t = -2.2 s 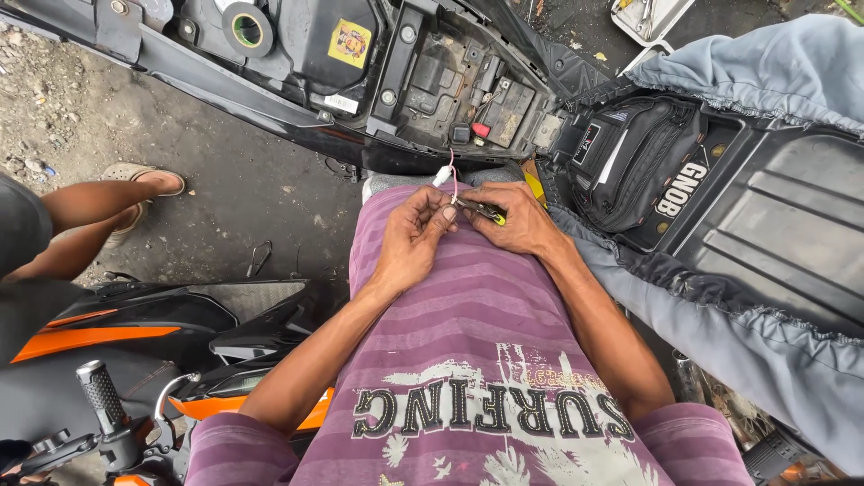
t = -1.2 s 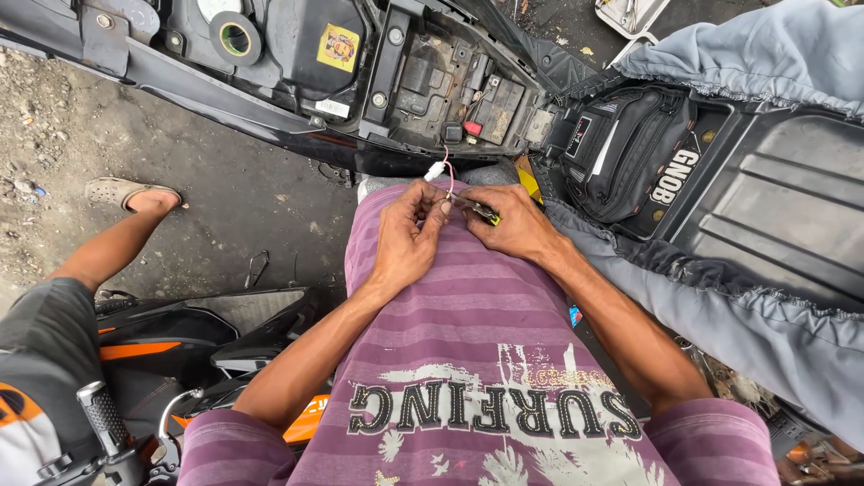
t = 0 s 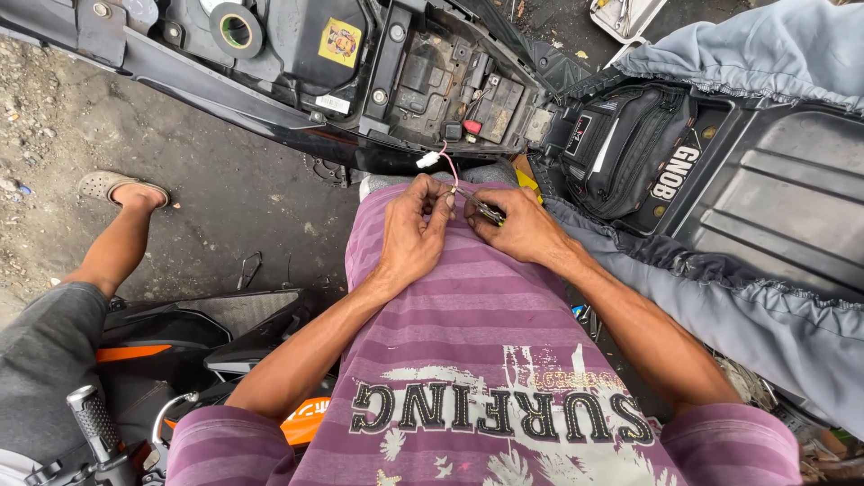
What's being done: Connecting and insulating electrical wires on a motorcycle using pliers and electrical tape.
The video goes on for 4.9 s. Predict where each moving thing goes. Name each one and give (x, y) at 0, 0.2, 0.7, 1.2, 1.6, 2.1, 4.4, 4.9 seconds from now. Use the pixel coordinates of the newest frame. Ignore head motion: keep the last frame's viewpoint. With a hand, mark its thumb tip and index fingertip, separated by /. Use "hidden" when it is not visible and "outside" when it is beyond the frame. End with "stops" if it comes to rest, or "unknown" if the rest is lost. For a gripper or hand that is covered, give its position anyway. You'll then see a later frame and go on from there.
yellow-handled pliers: (485, 209) (485, 209) (485, 213) (480, 208) (474, 205) (492, 157) hidden outside
roll of black electrical tape: (236, 31) (236, 31) (236, 31) (236, 31) (236, 31) (236, 31) hidden (410, 71)
pink wire lead with white connector: (447, 162) (449, 161) (450, 164) (447, 163) (444, 157) (401, 134) (338, 156) (392, 149)
left hand: (447, 195)/(451, 203) (446, 196)/(451, 203) (446, 195)/(452, 201) (444, 195)/(451, 201) (442, 190)/(446, 195) (386, 171)/(396, 169) (300, 155)/(308, 140) (389, 133)/(386, 114)
right hand: (470, 221)/(466, 214) (470, 218)/(471, 218) (468, 221)/(467, 215) (461, 222)/(462, 214) (460, 219)/(461, 210) (482, 178)/(474, 152) (270, 60)/(263, 45) (425, 84)/(415, 74)

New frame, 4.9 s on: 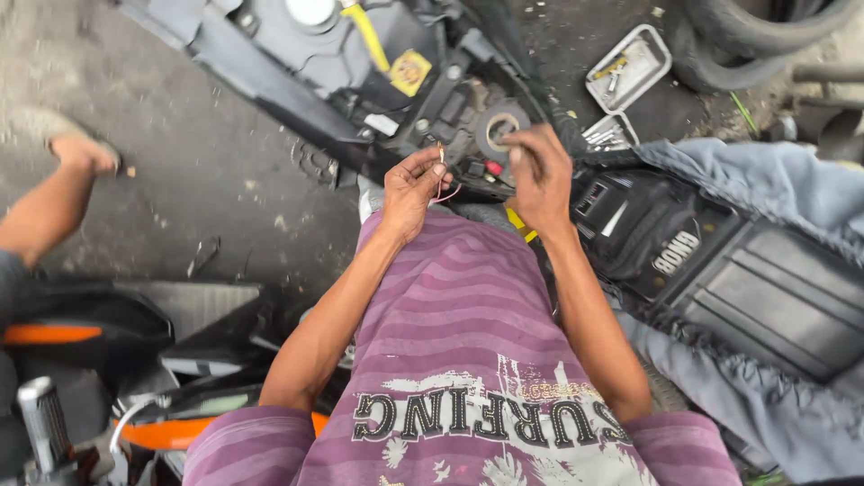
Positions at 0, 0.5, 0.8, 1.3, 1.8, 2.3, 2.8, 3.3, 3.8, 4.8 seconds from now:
roll of black electrical tape: (502, 131) (567, 212) (559, 209) (553, 181) (543, 207) (533, 208) (554, 187) (532, 200) (525, 204) (542, 196)
pink wire lead with white connector: (441, 182) (525, 185) (520, 187) (523, 190) (508, 185) (523, 193) (518, 214) (528, 206) (506, 225) (512, 203)
left hand: (443, 168)/(441, 149) (522, 189)/(524, 178) (526, 190)/(523, 179) (525, 192)/(526, 195) (511, 188)/(511, 181) (532, 198)/(534, 190) (516, 214)/(514, 212) (523, 207)/(524, 206) (537, 191)/(505, 184) (522, 190)/(533, 157)
right hand: (516, 146)/(505, 133) (551, 219)/(566, 207) (543, 217)/(556, 206) (536, 217)/(551, 166) (539, 220)/(549, 198) (527, 196)/(526, 184) (556, 209)/(552, 156) (534, 213)/(533, 191) (535, 220)/(535, 214) (535, 218)/(533, 227)

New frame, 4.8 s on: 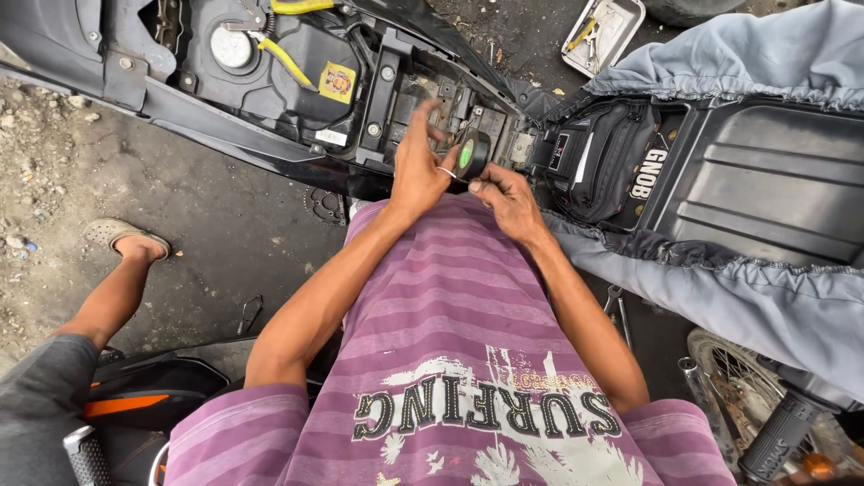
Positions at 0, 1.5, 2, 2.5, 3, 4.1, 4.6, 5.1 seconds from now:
roll of black electrical tape: (470, 155) (472, 145) (470, 148) (457, 185) (466, 147) (478, 178) (478, 144) (472, 187)
pink wire lead with white connector: (450, 173) (461, 169) (455, 168) (460, 166) (476, 170) (473, 157) stops
left hand: (459, 158)/(455, 121) (467, 174)/(467, 134) (456, 162)/(460, 130) (481, 183)/(465, 161) (489, 156)/(472, 136) (458, 180)/(469, 170) (479, 172)/(457, 92) (471, 164)/(467, 151)
right hand: (477, 181)/(479, 191) (483, 168)/(485, 175) (479, 168)/(483, 179) (479, 163)/(483, 174) (485, 168)/(488, 178) (487, 159)/(490, 169) (487, 165)/(493, 178) (479, 153)/(485, 163)

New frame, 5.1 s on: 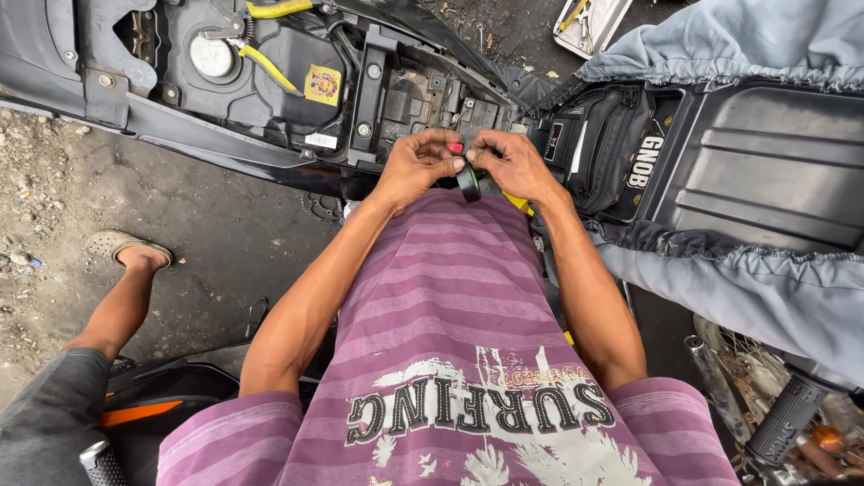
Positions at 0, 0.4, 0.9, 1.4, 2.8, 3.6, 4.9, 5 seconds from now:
roll of black electrical tape: (467, 182) (469, 168) hidden hidden hidden (221, 99) (359, 135) (370, 137)
pink wire lead with white connector: (462, 157) (455, 153) (450, 149) (452, 143) (349, 173) (416, 174) (412, 198) (414, 200)
left hand: (463, 161)/(459, 147) (464, 159)/(457, 153) (450, 144)/(452, 143) (445, 138)/(450, 136) (332, 162)/(333, 164) (408, 188)/(402, 190) (406, 222)/(410, 216) (407, 223)/(411, 218)
right hand: (471, 150)/(478, 160) (465, 142)/(466, 156) (460, 149)/(467, 152) (455, 147)/(456, 146) unknown

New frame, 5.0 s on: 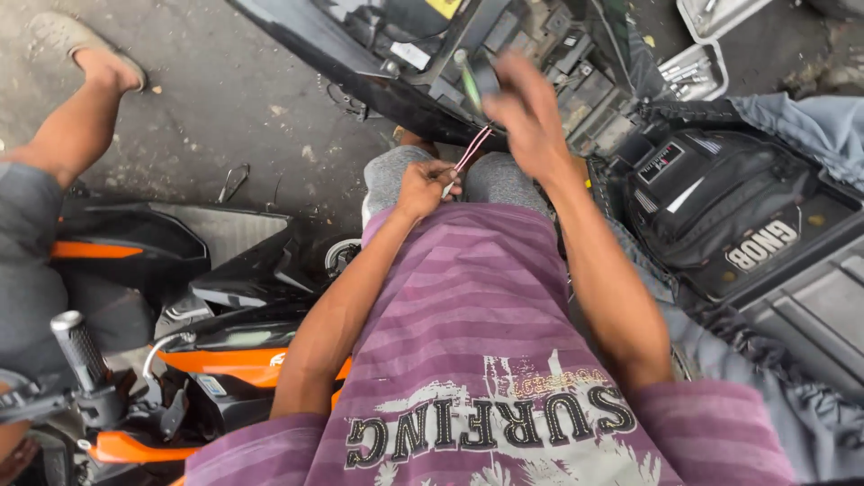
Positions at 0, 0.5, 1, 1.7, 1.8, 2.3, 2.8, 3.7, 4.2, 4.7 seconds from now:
roll of black electrical tape: (477, 81) (481, 186) (484, 190) (467, 185) (459, 182) (482, 191) (466, 193) (474, 184) (486, 187) (473, 193)
pink wire lead with white connector: (471, 151) (473, 149) (482, 158) (472, 160) (467, 159) (477, 170) (483, 162) stops
left hand: (455, 175)/(460, 170) (459, 182)/(461, 177) (468, 188)/(465, 182) (456, 183)/(456, 179) (454, 182)/(452, 178) (467, 188)/(457, 181) (467, 188)/(464, 180) (467, 180)/(468, 178) (470, 188)/(445, 173) (461, 186)/(456, 175)
right hand: (475, 107)/(476, 94) (481, 192)/(484, 184) (482, 193)/(484, 183) (469, 179)/(466, 172) (463, 174)/(460, 168) (484, 170)/(473, 147) (475, 174)/(475, 163) (473, 181)/(475, 168) (495, 171)/(482, 142) (481, 180)/(477, 166)

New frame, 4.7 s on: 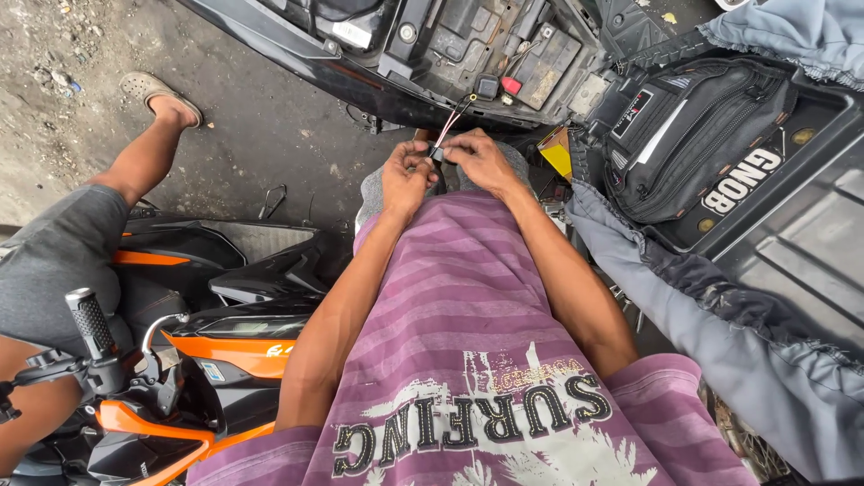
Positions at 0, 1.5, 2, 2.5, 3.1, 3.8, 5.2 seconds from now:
roll of black electrical tape: (447, 170) (443, 153) (462, 166) (457, 162) (455, 151) (458, 150) (424, 124)
left hand: (429, 161)/(424, 150) (434, 155)/(433, 153) (441, 163)/(424, 146) (441, 148)/(438, 148) (432, 143)/(433, 146) (438, 152)/(417, 136) (440, 141)/(441, 151)
right hand: (444, 150)/(441, 137) (438, 149)/(436, 138) (451, 138)/(450, 115) (449, 161)/(448, 144) (441, 151)/(448, 144) (451, 112)/(438, 110) (448, 127)/(439, 116)

